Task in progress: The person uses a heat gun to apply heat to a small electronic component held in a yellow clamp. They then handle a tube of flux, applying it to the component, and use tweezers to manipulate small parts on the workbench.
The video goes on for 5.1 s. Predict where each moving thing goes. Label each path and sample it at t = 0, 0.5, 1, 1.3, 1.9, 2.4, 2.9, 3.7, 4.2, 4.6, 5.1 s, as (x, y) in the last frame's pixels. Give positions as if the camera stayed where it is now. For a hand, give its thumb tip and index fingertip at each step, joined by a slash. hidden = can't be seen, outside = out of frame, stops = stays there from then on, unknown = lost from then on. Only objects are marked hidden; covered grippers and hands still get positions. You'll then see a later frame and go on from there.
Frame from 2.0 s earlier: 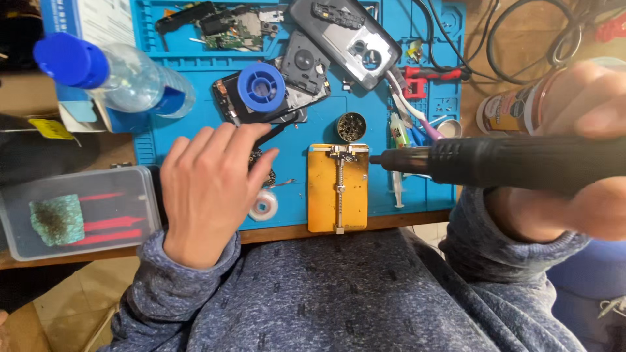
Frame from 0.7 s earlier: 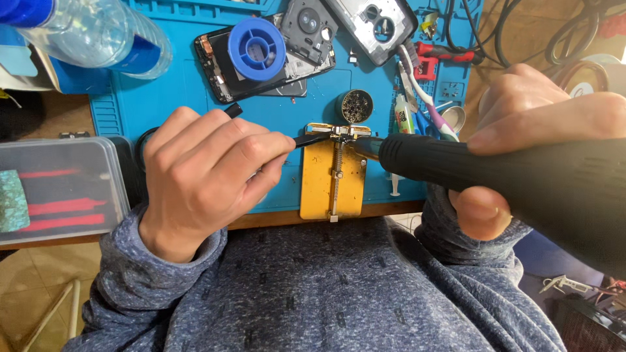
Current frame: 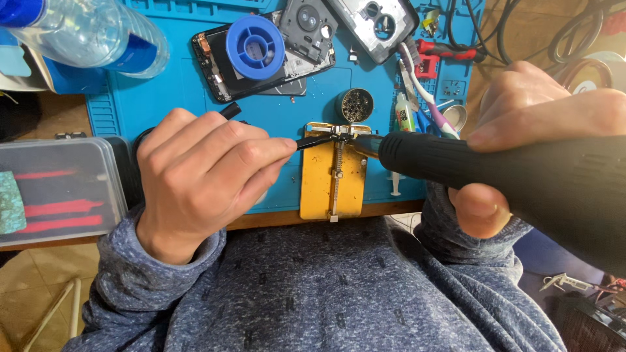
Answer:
black curved tweezers: (300, 144) (282, 143) (277, 151) (278, 155) (303, 149) (305, 151) (305, 152) (305, 150) (310, 150) (325, 156) (328, 154)
left hand: (293, 149)/(285, 148) (270, 139)/(265, 148) (291, 155)/(287, 143) (295, 147)/(287, 148) (283, 134)/(288, 157) (290, 139)/(289, 158) (293, 142)/(286, 158) (292, 141)/(289, 157) (295, 146)/(298, 153) (301, 148)/(310, 158) (300, 147)/(315, 152)
right hand: (458, 186)/(491, 130) (478, 206)/(478, 137) (472, 212)/(475, 133) (480, 207)/(478, 137) (453, 187)/(491, 135) (470, 202)/(484, 134) (464, 194)/(500, 138) (467, 202)/(476, 137) (461, 191)/(493, 134) (461, 187)/(482, 140) (470, 211)/(479, 129)

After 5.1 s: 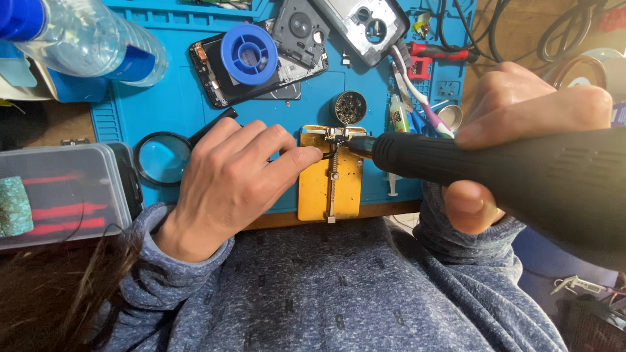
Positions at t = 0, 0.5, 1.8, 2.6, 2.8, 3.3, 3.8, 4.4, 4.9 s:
black curved tweezers: (325, 155) (291, 151) (292, 155) (292, 156) stops
left hand: (298, 150)/(312, 153) (301, 142)/(317, 153) (304, 139)/(316, 153) (305, 141)/(316, 155) (305, 140)/(317, 155) (303, 139)/(315, 157) (304, 139)/(312, 160) (314, 146)/(319, 153) (316, 141)/(315, 155)
right hand: (463, 207)/(472, 128) (468, 193)/(469, 132) (450, 183)/(480, 127) (461, 186)/(487, 125) (461, 184)/(490, 125) (470, 182)/(496, 124) (458, 180)/(490, 124) (459, 179)/(492, 123) (472, 185)/(500, 122)

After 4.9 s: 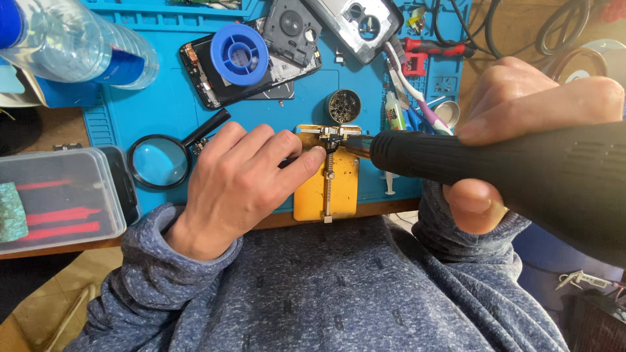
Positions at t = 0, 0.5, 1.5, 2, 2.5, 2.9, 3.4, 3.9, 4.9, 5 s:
black heat gun: (500, 164) (498, 160) (496, 153) (496, 154) (500, 155) (504, 158) (523, 160) (542, 150) (575, 133) (576, 134)
black curved tweezers: (287, 162) (287, 163) (284, 163) (284, 163) (284, 163) (287, 167) (283, 170) (267, 178) (277, 139) (279, 141)
tiny silver electronic component: (332, 131) (332, 131) (332, 131) (332, 131) (332, 131) (332, 131) (332, 131) (325, 150) (292, 118) (292, 118)
left hand: (309, 143)/(308, 157) (302, 141)/(313, 156) (296, 141)/(312, 157) (296, 142)/(312, 155) (305, 146)/(312, 155) (301, 142)/(314, 159) (296, 148)/(316, 161) (276, 159)/(306, 166) (268, 141)/(270, 147) (267, 148)/(269, 148)
right hand: (463, 188)/(491, 122) (454, 178)/(487, 118) (453, 170)/(486, 112) (454, 170)/(488, 108) (468, 181)/(481, 119) (473, 180)/(482, 124) (537, 177)/(530, 146) unknown

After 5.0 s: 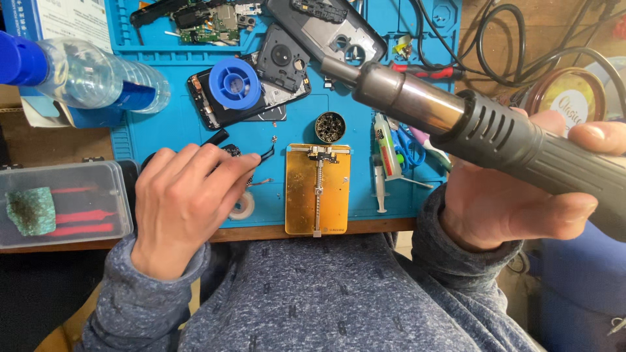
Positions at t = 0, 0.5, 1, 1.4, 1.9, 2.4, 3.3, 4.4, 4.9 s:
black heat gun: (538, 154) (511, 143) (413, 207) (397, 186) (445, 172) outside outside outside outside
black curved tweezers: (260, 158) (253, 179) (238, 181) stops
jar with brown Clásico lid: (560, 101) (560, 101) (560, 101) (560, 101) (560, 101) (560, 101) (503, 125) (347, 151) (338, 163)
left hand: (252, 164)/(253, 164) (269, 181)/(264, 175) (375, 214)/(377, 150) (386, 211)/(388, 158) (428, 196)/(431, 135) (517, 206)/(535, 101) (510, 179)/(549, 47) (323, 120)/(336, 125) (313, 133)/(327, 135)
right hand: (583, 210)/(532, 141) (547, 208)/(551, 143) (448, 283)/(478, 221) (421, 244)/(449, 164) (499, 265)/(558, 180) (609, 230)/outside outside (573, 45)/(601, 21) (546, 58)/outside

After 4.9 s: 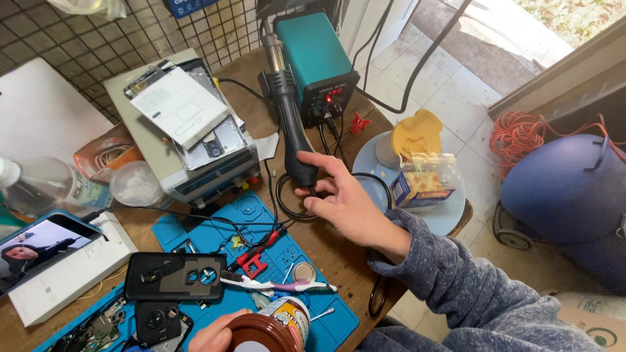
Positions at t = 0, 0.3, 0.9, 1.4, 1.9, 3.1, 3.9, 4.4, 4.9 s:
black heat gun: (290, 115) (292, 115) (288, 102) (283, 95) (284, 103) (287, 161) hidden hidden hidden
jar with brown Clásico lid: (274, 330) (275, 334) (279, 332) (288, 340) (288, 343) (351, 227) (340, 220) stops
left hand: (234, 328)/(251, 313) (235, 331)/(251, 315) outside/(244, 313) outside/(258, 310) outside/(260, 313) outside outside outside outside
right hand: (309, 205)/(301, 163) (313, 202)/(299, 157) (317, 176)/(306, 142) (315, 165)/(302, 125) (296, 200)/(302, 142) (345, 260)/(364, 220) (329, 339)/(342, 316) outside outside

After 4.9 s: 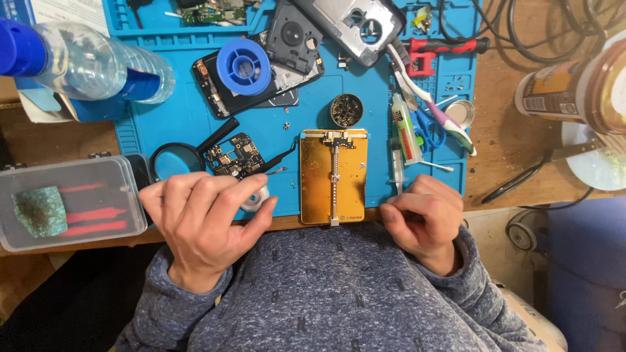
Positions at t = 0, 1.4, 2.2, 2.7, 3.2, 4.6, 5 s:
black curved tweezers: (268, 165) (286, 168) (273, 158) (264, 164) (260, 180) (276, 146) (283, 160)
green flux tube: (405, 129) (405, 129) (427, 154) (419, 159) (424, 124) (486, 127) (451, 132)
left hand: (275, 195)/(262, 187) (288, 169)/(284, 167) (276, 172)/(265, 153) (267, 176)/(256, 157) (260, 194)/(281, 204) (289, 169)/(284, 174) (285, 183)/(300, 188)
right hand: (387, 210)/(393, 208) (392, 164)/(426, 139) (447, 171)/(443, 165) (436, 177)/(438, 158) (425, 155)/(453, 153) (444, 166)/(486, 177) (451, 165)/(483, 113)

